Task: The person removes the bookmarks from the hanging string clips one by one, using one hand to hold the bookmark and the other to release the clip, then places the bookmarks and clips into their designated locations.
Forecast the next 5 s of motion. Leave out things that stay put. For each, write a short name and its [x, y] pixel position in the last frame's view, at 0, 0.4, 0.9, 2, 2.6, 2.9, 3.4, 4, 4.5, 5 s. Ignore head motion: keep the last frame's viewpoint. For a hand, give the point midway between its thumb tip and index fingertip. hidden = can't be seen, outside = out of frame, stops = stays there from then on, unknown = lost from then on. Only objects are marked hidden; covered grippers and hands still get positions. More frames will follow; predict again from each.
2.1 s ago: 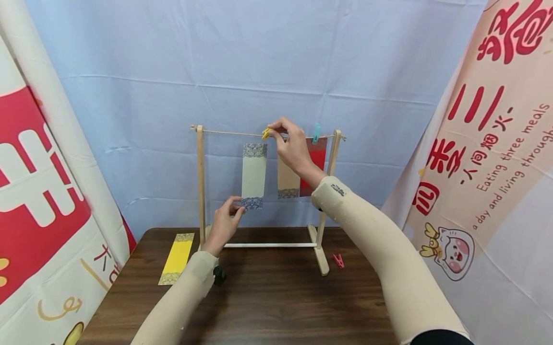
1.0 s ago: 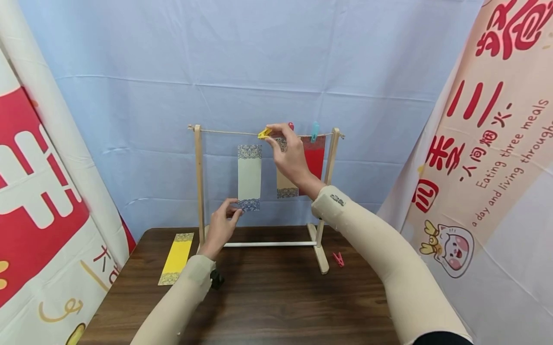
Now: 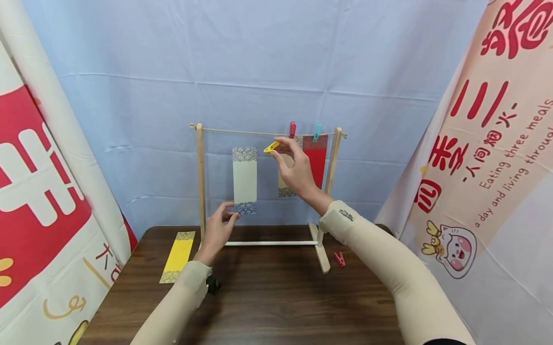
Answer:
pale green bookmark: [245, 181] [244, 183] [241, 186] [231, 197] [227, 205] [228, 207] [222, 213] [217, 218] [209, 219] [199, 223]
yellow clothespin: [271, 148] [276, 154] [281, 163] [288, 183] [293, 196] [297, 201] [308, 208] [317, 217] [325, 222] [333, 229]
left hand: [245, 209] [243, 212] [240, 215] [232, 227] [228, 234] [228, 237] [221, 243] [215, 247] [207, 249] [196, 254]
right hand: [278, 147] [282, 155] [289, 163] [296, 183] [300, 195] [303, 200] [314, 207] [323, 215] [332, 221] [340, 227]

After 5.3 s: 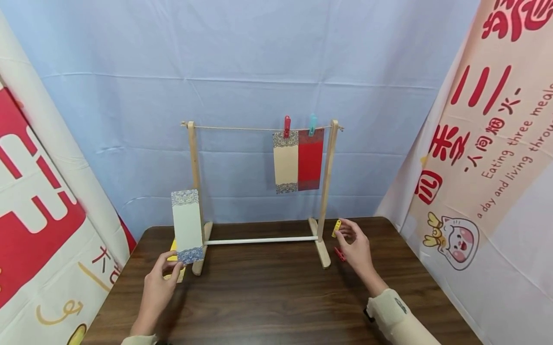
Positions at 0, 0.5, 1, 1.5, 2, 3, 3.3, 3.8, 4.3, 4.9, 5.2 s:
pale green bookmark: [188, 226] [179, 229] [175, 233] [173, 237] [175, 241] [175, 249] [175, 253] [176, 256] stops
yellow clothespin: [337, 227] [344, 231] [347, 232] [347, 234] [349, 236] [350, 243] [349, 244] [348, 247] stops
left hand: [187, 257] [178, 262] [172, 267] [168, 268] [168, 268] [166, 273] [166, 274] [166, 276] stops
right hand: [344, 226] [350, 228] [353, 231] [354, 233] [356, 236] [357, 242] [357, 243] stops

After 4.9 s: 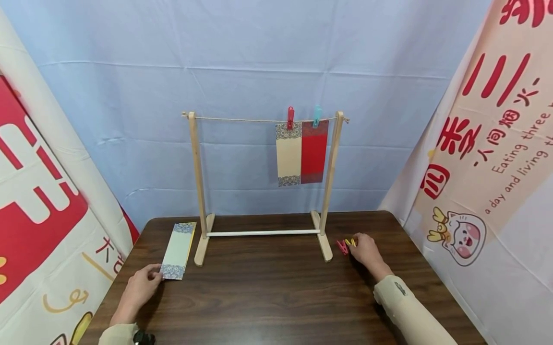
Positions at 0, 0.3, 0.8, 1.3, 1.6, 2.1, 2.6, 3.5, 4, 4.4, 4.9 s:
left hand: [167, 269] [167, 271] [168, 272] [168, 272] [168, 273] [169, 270] [177, 262] [197, 251] [206, 246] [213, 237] [224, 229]
right hand: [358, 241] [358, 241] [358, 242] [358, 242] [358, 242] [356, 237] [353, 233] [348, 225] [342, 219] [339, 212] [332, 204]

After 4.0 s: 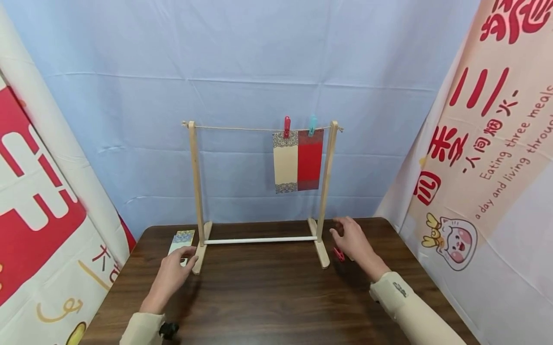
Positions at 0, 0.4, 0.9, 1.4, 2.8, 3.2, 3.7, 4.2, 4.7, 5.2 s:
left hand: [204, 253] [211, 243] [222, 236] [230, 230] [251, 215] [256, 212] [261, 207] [267, 202] [273, 198] [279, 194]
right hand: [338, 225] [335, 217] [328, 209] [325, 201] [317, 170] [312, 162] [305, 153] [303, 141] [296, 127] [295, 116]

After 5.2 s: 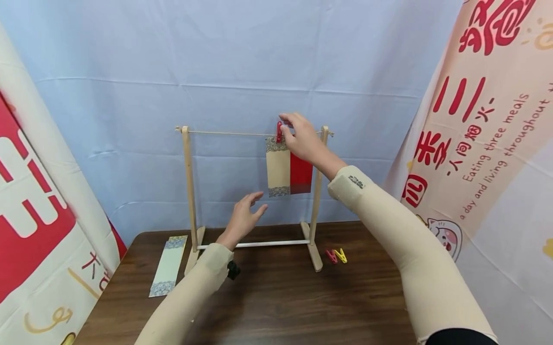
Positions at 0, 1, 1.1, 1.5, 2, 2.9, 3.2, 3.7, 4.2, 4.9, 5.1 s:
beige bookmark: [278, 168] [278, 168] [278, 168] [279, 171] [278, 172] [274, 173] [273, 174] [266, 180] [265, 182] [261, 183] [259, 184]
left hand: [273, 199] [277, 194] [278, 194] [280, 198] [277, 199] [272, 198] [271, 200] [265, 206] [264, 208] [261, 210] [258, 211]

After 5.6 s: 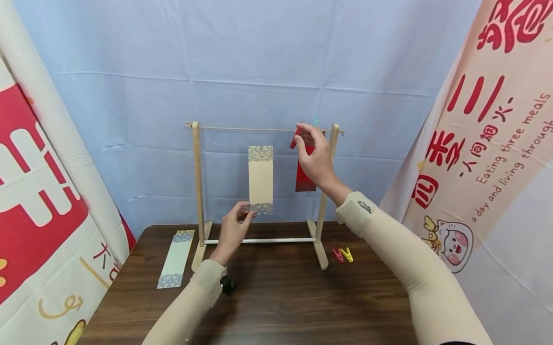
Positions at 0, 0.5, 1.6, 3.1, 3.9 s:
beige bookmark: [261, 181] [258, 185] [251, 192] [238, 205] [231, 213]
red clothespin: [296, 139] [302, 151] [307, 172] [315, 204] [321, 217]
left hand: [261, 208] [257, 212] [250, 220] [238, 233] [231, 241]
right hand: [302, 132] [308, 146] [313, 171] [320, 202] [327, 216]

